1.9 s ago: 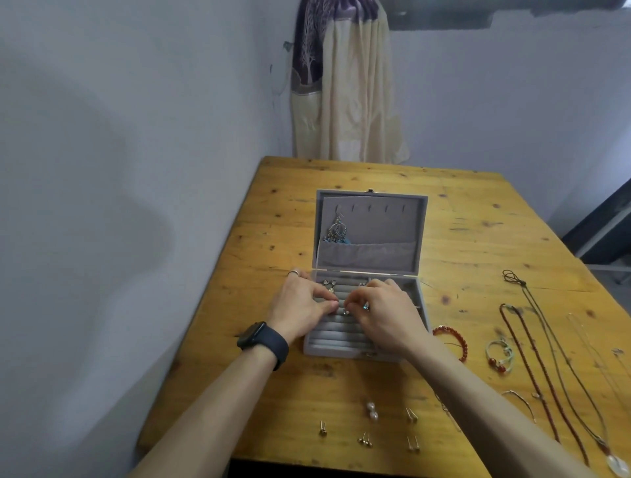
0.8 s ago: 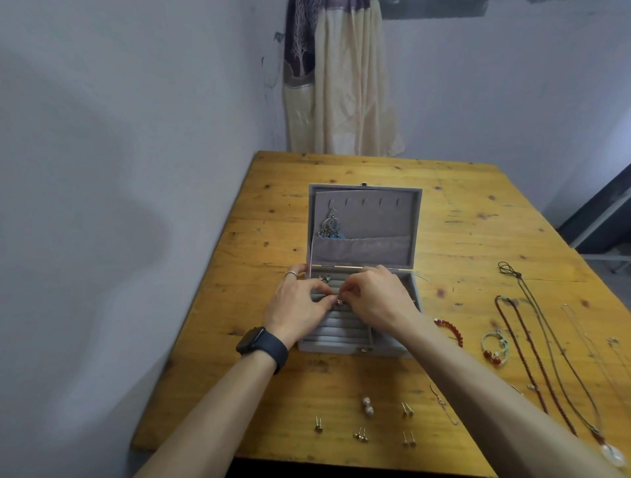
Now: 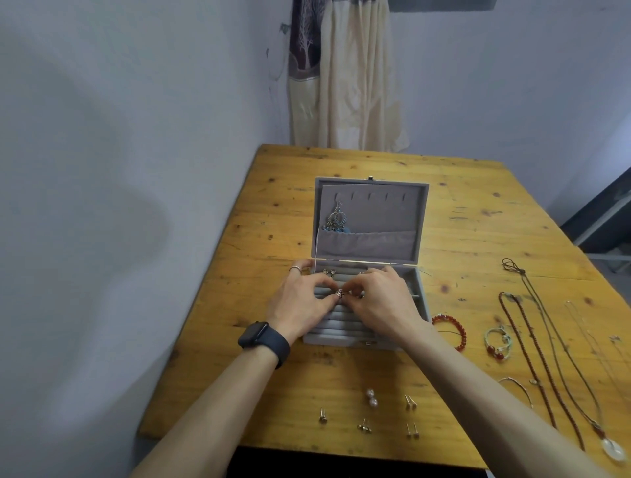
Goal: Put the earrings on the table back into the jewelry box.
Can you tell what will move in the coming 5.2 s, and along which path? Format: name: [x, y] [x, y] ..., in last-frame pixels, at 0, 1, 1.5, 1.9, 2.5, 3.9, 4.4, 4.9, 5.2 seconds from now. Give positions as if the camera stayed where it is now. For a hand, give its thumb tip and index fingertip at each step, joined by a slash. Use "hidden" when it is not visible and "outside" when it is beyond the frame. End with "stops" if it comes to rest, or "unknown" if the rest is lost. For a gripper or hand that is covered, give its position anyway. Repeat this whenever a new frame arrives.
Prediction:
pearl stud earring: [371, 393] [371, 393] [371, 391] [345, 346] [319, 289] [314, 292] stops
pearl stud earring: [374, 402] [374, 402] [372, 398] [380, 371] [374, 320] [321, 291] stops
left hand: [341, 293]/[338, 285] [338, 342]/[340, 331] [374, 390]/[375, 382] [347, 350]/[346, 346] [320, 289]/[319, 286] [310, 298]/[306, 286] [310, 298]/[306, 286] [308, 299]/[313, 289] [310, 300]/[311, 283]
right hand: [341, 288]/[342, 282] [390, 359]/[388, 348] [368, 401]/[372, 395] [379, 381]/[381, 377] [372, 323]/[375, 322] [328, 284]/[327, 286] [329, 284]/[327, 284] [328, 285]/[321, 277] [334, 291]/[328, 277]

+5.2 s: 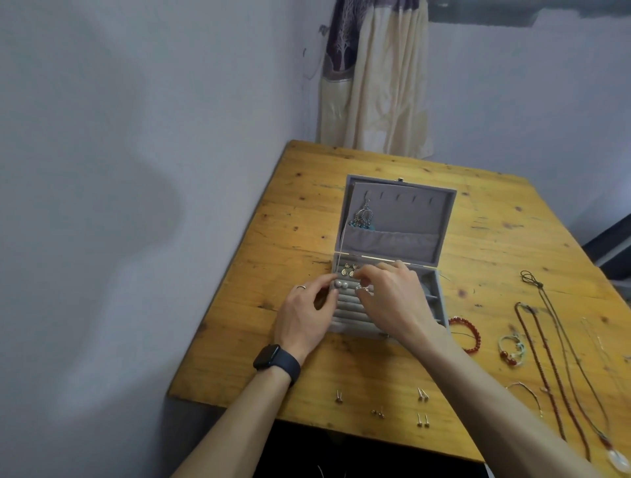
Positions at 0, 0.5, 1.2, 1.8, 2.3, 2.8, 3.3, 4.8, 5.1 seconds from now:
small metal stud earring: [420, 395] [420, 395] [422, 392] [374, 304] [381, 304] [377, 301] [379, 303] stops
small metal stud earring: [425, 396] [425, 396] [428, 395] [420, 327] [388, 305] [382, 301] [384, 304] stops
left hand: [335, 290]/[336, 274] [363, 339]/[363, 323] [433, 387]/[426, 381] [376, 303]/[375, 306] [383, 300]/[378, 302] [380, 297]/[377, 295] [384, 297]/[377, 295] [370, 327]/[376, 321] [375, 401]/[376, 386]
right hand: [358, 283]/[353, 270] [432, 384]/[427, 372] [430, 400]/[427, 392] [424, 329]/[419, 328] [390, 299]/[386, 300] [385, 298]/[380, 291] [387, 300]/[382, 298] [423, 367]/[419, 353] [392, 424]/[397, 414]

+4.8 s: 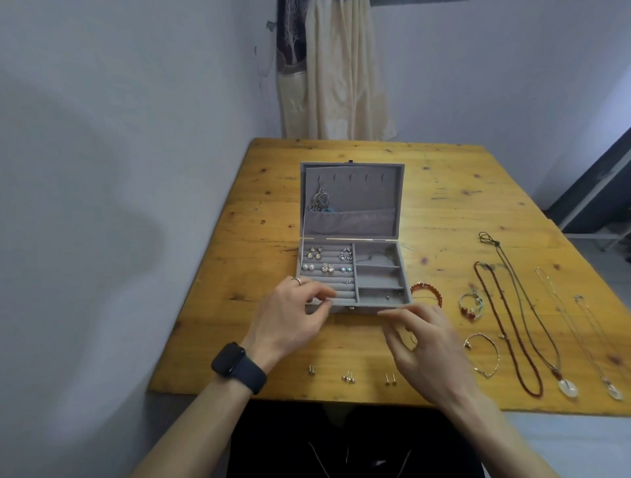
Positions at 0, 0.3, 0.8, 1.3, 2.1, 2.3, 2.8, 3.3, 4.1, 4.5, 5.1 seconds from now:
small gold stud earring: [346, 377] [346, 377] [346, 373] [319, 280] [329, 277] [325, 278] [327, 280] stops
small gold stud earring: [352, 379] [352, 379] [351, 375] [354, 306] [343, 277] [336, 277] [333, 280] [340, 275] [335, 283] stops
left hand: [331, 301]/[336, 295] [340, 367]/[342, 354] [349, 367]/[346, 362] [319, 275]/[318, 278] [329, 272]/[328, 270] [321, 274]/[326, 275] [319, 282]/[325, 274] [318, 282]/[325, 273] [317, 285]/[325, 277] [376, 359]/[378, 350] [392, 376]/[388, 371]
right hand: [384, 330]/[379, 318] [359, 385]/[363, 376] [354, 380]/[357, 379] [359, 306]/[360, 306] [344, 276]/[345, 276] [336, 272]/[337, 272] [326, 272]/[334, 273] [340, 269]/[341, 270] [360, 295]/[352, 284] [406, 378]/[400, 362] [397, 387]/[397, 379]

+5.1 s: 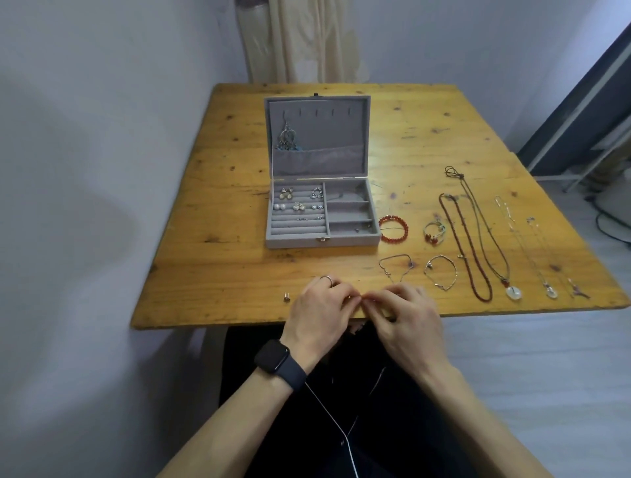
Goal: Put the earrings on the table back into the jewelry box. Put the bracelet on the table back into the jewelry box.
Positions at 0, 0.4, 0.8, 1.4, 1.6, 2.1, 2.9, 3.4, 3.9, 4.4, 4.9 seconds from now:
tiny ball stud earring: [359, 297] [330, 258] [279, 217] [280, 217] [278, 217] stops
tiny ball stud earring: [364, 298] [355, 286] [318, 232] [318, 227] [318, 227] [288, 214] [281, 218] stops
left hand: [360, 293]/[357, 291] [324, 258]/[328, 258] [277, 216]/[280, 217] [279, 214]/[279, 215] [279, 218]/[272, 213] [269, 214]/[268, 211] [267, 224]/[267, 211] [267, 224]/[268, 212] [269, 225]/[270, 213] [348, 216]/[352, 200] [398, 231]/[396, 227]
right hand: [365, 303]/[366, 297] [358, 291]/[356, 289] [320, 234]/[320, 232] [319, 231]/[319, 230] [319, 231]/[320, 231] [287, 208]/[287, 211] [282, 211]/[280, 209] [295, 222]/[282, 216] [299, 232]/[288, 218] [414, 254]/[413, 234] [430, 231]/[436, 221]

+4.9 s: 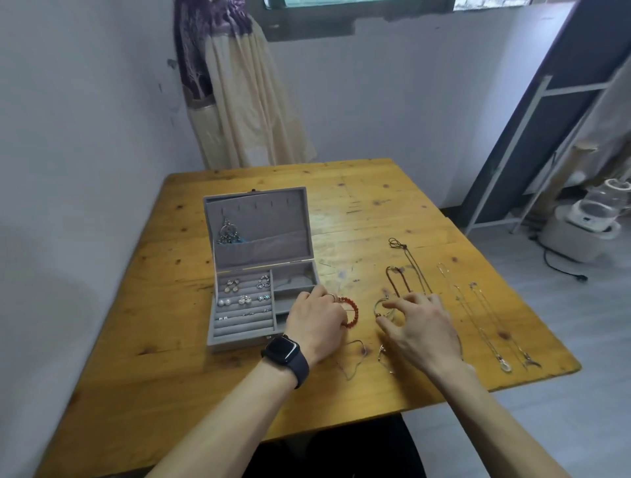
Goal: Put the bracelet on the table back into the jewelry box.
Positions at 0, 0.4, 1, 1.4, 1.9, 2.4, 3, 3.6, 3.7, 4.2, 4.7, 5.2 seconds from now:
red bead bracelet: [345, 312] [346, 295] [293, 266] [298, 280] [297, 278] stops
pale green bracelet with red beads: [385, 309] [384, 305] [348, 280] [348, 283] [346, 284] [307, 266] [291, 277] stops
thin silver bracelet: [385, 359] [385, 359] [385, 359] [385, 359] [385, 359] [385, 359] [385, 359] [385, 359] [385, 359] [385, 359] [385, 359] [392, 383]
left hand: [346, 316]/[345, 310] [344, 293]/[345, 291] [284, 249]/[286, 252] [283, 268]/[284, 270] [284, 262]/[281, 262] [192, 312]/[185, 294] [194, 314]/[188, 296] [194, 313]/[187, 295] [194, 312]/[187, 295] [191, 312]/[187, 294] [326, 339]/[326, 304] [326, 351]/[326, 316]
right hand: [377, 312]/[384, 300] [378, 307]/[380, 303] [360, 273]/[357, 272] [358, 275]/[356, 275] [351, 277]/[349, 274] [313, 259]/[309, 257] [293, 272]/[300, 269] [301, 285]/[291, 282] [303, 284]/[291, 281] [366, 305]/[357, 290] [387, 371]/[389, 358] [393, 421]/[391, 403]

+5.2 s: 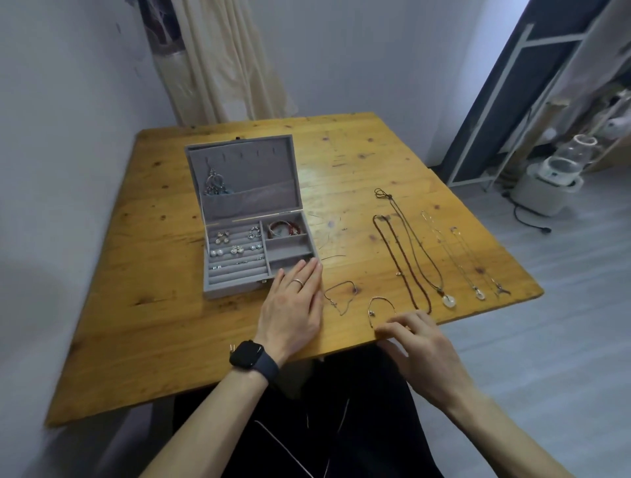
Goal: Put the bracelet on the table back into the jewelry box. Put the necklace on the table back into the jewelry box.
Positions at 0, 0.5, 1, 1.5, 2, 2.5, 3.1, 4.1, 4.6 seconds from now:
thin silver bracelet: [382, 313] [357, 303] [276, 242] [279, 246] [282, 248] [278, 250] [285, 245] stops
dark red beaded necklace: [402, 263] [402, 263] [402, 263] [402, 263] [402, 263] [402, 263] [402, 263] [405, 257] [340, 169]
left hand: [321, 290]/[318, 259] [281, 272]/[281, 243] [222, 265]/[210, 241] [222, 266]/[209, 241] [222, 266]/[204, 239] [222, 268]/[205, 241] [242, 260]/[224, 227] [379, 217]/[380, 196] [310, 117]/[313, 125]
right hand: [383, 346]/[381, 332] [349, 295]/[352, 293] [280, 228]/[285, 229] [291, 232]/[297, 237] [301, 236]/[306, 240] [291, 255]/[298, 254] [329, 242]/[329, 227] [384, 209]/[384, 215] [361, 183]/[362, 201]

